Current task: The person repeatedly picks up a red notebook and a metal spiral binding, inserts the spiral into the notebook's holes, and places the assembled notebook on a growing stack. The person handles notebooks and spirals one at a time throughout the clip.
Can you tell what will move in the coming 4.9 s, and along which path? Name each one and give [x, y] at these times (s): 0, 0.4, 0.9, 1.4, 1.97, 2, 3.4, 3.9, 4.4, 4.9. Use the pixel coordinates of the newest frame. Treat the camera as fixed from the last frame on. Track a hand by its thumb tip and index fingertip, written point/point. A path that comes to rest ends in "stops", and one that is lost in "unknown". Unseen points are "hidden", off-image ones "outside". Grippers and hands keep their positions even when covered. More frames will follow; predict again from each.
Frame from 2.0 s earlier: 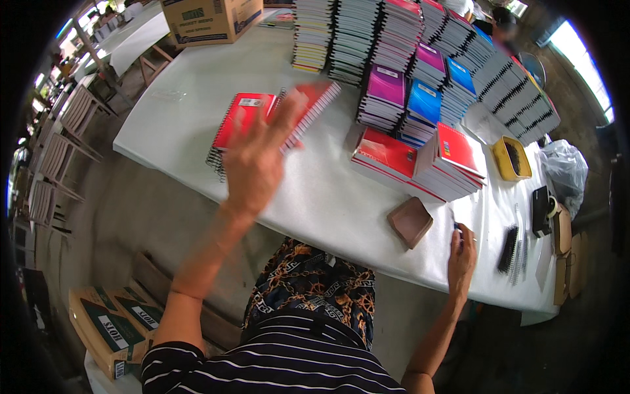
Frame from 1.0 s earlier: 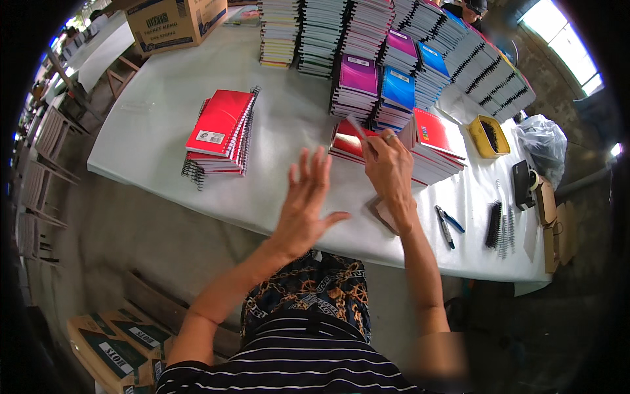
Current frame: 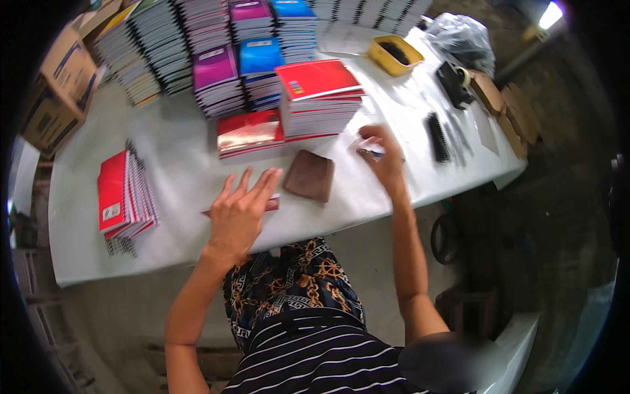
red notebook: [266, 204] [272, 204] [271, 203] [271, 200] [218, 218] [218, 217] [259, 210] [253, 211] [256, 209] [257, 204]
metal spiral binding: hidden hidden [314, 190] [301, 190] [333, 217] [331, 217] [294, 206] [282, 199] [271, 200] [260, 192]
brown leather pad: [309, 176] [309, 176] [309, 176] [309, 176] [309, 176] [308, 175] [260, 194] [254, 188] [258, 180] [301, 173]
left hand: [274, 202]/[280, 169] [270, 205]/[277, 168] [276, 206]/[283, 171] [279, 205]/[283, 168] [287, 233]/[290, 197] [289, 231]/[293, 192] [258, 221]/[245, 159] [248, 214]/[215, 156] [244, 219]/[231, 173] [240, 213]/[242, 184]
right hand: [357, 153]/[364, 134] [439, 126]/[444, 124] [317, 190]/[307, 179] [300, 198]/[295, 189] [324, 193]/[323, 170] [323, 195]/[321, 171] [289, 190]/[275, 189] [274, 184]/[261, 189] [280, 178]/[271, 173] [379, 165]/[387, 144]

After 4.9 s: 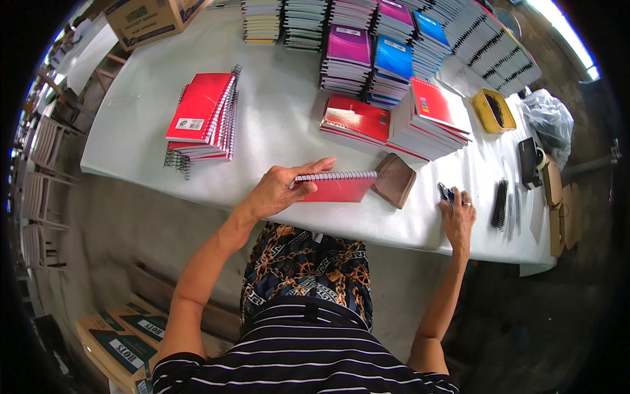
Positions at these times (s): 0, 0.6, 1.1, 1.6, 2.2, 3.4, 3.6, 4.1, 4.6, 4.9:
red notebook: [335, 187] [341, 159] [297, 111] [162, 94] [199, 111] [193, 107] stops
red notebook: [355, 118] [355, 118] [355, 118] [355, 118] [355, 118] [341, 168] [329, 186] [325, 196] [332, 198] [332, 206]
metal spiral binding: [337, 176] [349, 164] [303, 118] [214, 84] [184, 130] [170, 117] [170, 117] [170, 117] hidden hidden
blue-handled pliers: [446, 195] [355, 207] [419, 184] [454, 194] stops
left hand: [321, 189]/[328, 162] [345, 186]/[346, 148] [290, 140]/[293, 95] [149, 117]/[179, 51] [189, 95]/[183, 80] [327, 179]/[331, 145] [305, 176]/[325, 153] [316, 195]/[294, 139] [345, 206]/[362, 170] [345, 212]/[365, 178]
right hand: [442, 200]/[456, 184] [349, 215]/[358, 199] [418, 187]/[414, 181] [300, 134]/[322, 76] [237, 93]/[249, 78] [369, 173]/[387, 152] [346, 193]/[361, 169] [334, 201]/[351, 193] [418, 193]/[430, 174] [500, 185]/[509, 189]

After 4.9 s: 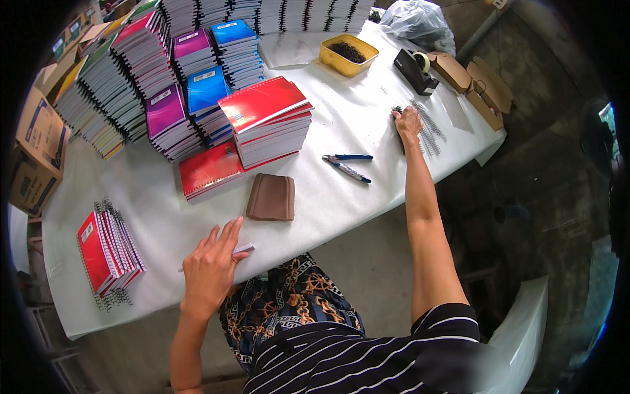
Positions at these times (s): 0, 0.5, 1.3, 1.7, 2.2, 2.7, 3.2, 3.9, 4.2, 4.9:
red notebook: [242, 250] [244, 247] [232, 246] [233, 250] [220, 264] [230, 249] [226, 248] [225, 267] [223, 266] [220, 261]
metal spiral binding: hidden [405, 91] [257, 227] [259, 241] [262, 260] [280, 239] [250, 230] [280, 250] [278, 248] [259, 246]
brown leather pad: [271, 197] [271, 197] [271, 197] [271, 197] [257, 241] [248, 201] [256, 192] [278, 222] [260, 235] [238, 230]
left hand: [246, 255]/[238, 217] [243, 251]/[234, 214] [243, 242]/[238, 205] [245, 250]/[240, 218] [236, 259]/[224, 210] [239, 249]/[227, 216] [238, 248]/[227, 218] [239, 260]/[229, 213] [237, 263]/[228, 211] [229, 259]/[212, 208]
right hand: [394, 112]/[406, 108] [401, 99]/[401, 98] [263, 231]/[255, 224] [256, 235]/[257, 228] [285, 233]/[258, 228] [270, 218]/[257, 202] [265, 230]/[257, 222] [288, 232]/[260, 216] [272, 241]/[248, 230] [247, 243]/[231, 226]

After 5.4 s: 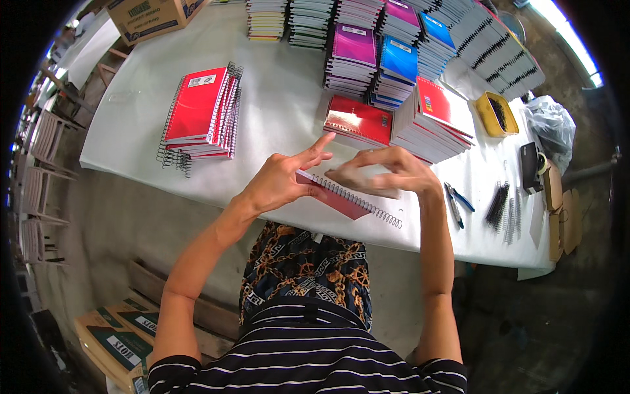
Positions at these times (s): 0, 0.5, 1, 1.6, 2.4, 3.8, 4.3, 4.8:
red notebook: [335, 196] [332, 195] [329, 171] [336, 166] [200, 67] [189, 102] stops
red notebook: [358, 120] [358, 120] [358, 120] [358, 120] [358, 120] [342, 194] [352, 199] [345, 206]
metal spiral binding: [356, 200] [341, 194] [354, 182] [349, 175] [204, 65] [211, 96] hidden hidden
brown leather pad: [362, 181] [359, 181] [390, 178] stops
blue-handled pliers: [456, 199] [456, 199] [452, 193] [345, 216] [446, 185] [452, 189] stops
left hand: [326, 196]/[333, 129] [319, 203]/[327, 149] [324, 206]/[347, 179] [335, 194]/[343, 161] [205, 98]/[196, 53] [325, 204]/[342, 168] [355, 203]/[373, 174] [351, 207]/[373, 178]
right hand: [366, 189]/[345, 171] [361, 186]/[349, 166] [440, 201]/[452, 181] [338, 228]/[348, 217] [441, 186]/[446, 180] [360, 204]/[371, 188] [391, 202]/[406, 182] [502, 189]/[503, 188]

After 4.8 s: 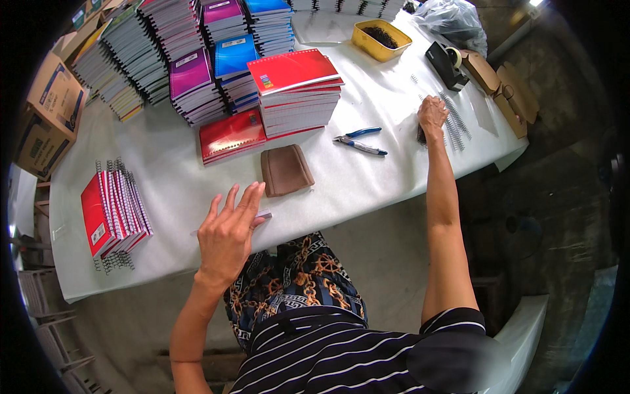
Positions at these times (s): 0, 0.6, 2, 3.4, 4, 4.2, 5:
red notebook: [262, 218] [263, 206] [260, 213] [242, 202] [247, 207] [246, 206] [227, 192]
metal spiral binding: hidden [291, 195] [300, 210] [261, 198] [246, 202] [243, 200] [224, 188]
brown leather pad: [286, 170] [286, 170] [281, 200] [236, 180] [224, 195] [248, 173] [280, 175]
blue-handled pliers: [356, 138] [356, 138] [356, 138] [356, 138] [356, 138] [356, 138] [327, 164]
left hand: [261, 218]/[260, 182] [260, 212]/[265, 176] [257, 219]/[248, 167] [237, 207]/[208, 153] [237, 209]/[203, 163] [223, 209]/[219, 175] [226, 215]/[210, 182]
right hand: [426, 104]/[427, 102] [287, 203]/[280, 189] [294, 196]/[278, 187] [257, 180]/[246, 175] [246, 188]/[239, 182] [269, 173]/[263, 160] [323, 175]/[321, 157]

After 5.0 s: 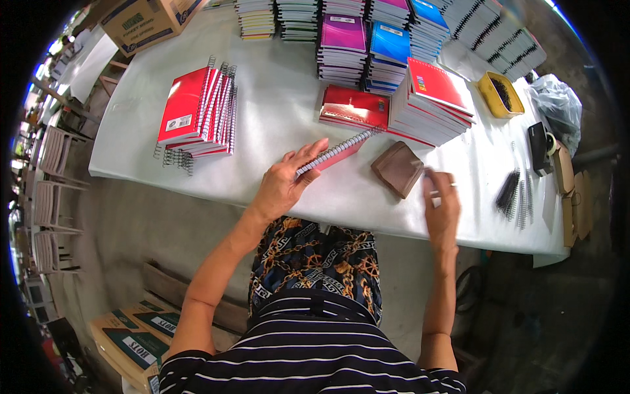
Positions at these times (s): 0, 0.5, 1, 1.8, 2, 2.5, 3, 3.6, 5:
red notebook: [335, 155] [336, 138] [173, 84] [166, 111] [180, 107] [189, 105] stops
red notebook: [354, 106] [354, 106] [354, 106] [354, 106] [354, 106] [354, 106] [339, 105] [340, 142] [350, 191]
metal spiral binding: [339, 150] [341, 142] [191, 71] [149, 145] [157, 142] [168, 118] [168, 118] [168, 118] hidden
blue-handled pliers: [430, 179] [335, 185] [445, 158] [453, 173] stops
left hand: [323, 175]/[321, 137] [311, 168]/[325, 125] [197, 100]/[183, 56] [171, 95]/[173, 79] [181, 99]/[183, 79] [170, 79]/[182, 83] [139, 84]/[119, 70] [350, 179]/[339, 134] [339, 191]/[357, 157]
right hand: [418, 186]/[425, 170] [338, 198]/[345, 191] [440, 161]/[446, 154] [204, 119]/[191, 108] [232, 149]/[236, 141] [229, 96]/[242, 78] [324, 113]/[325, 84] [356, 136]/[362, 134] [518, 172]/[522, 172]

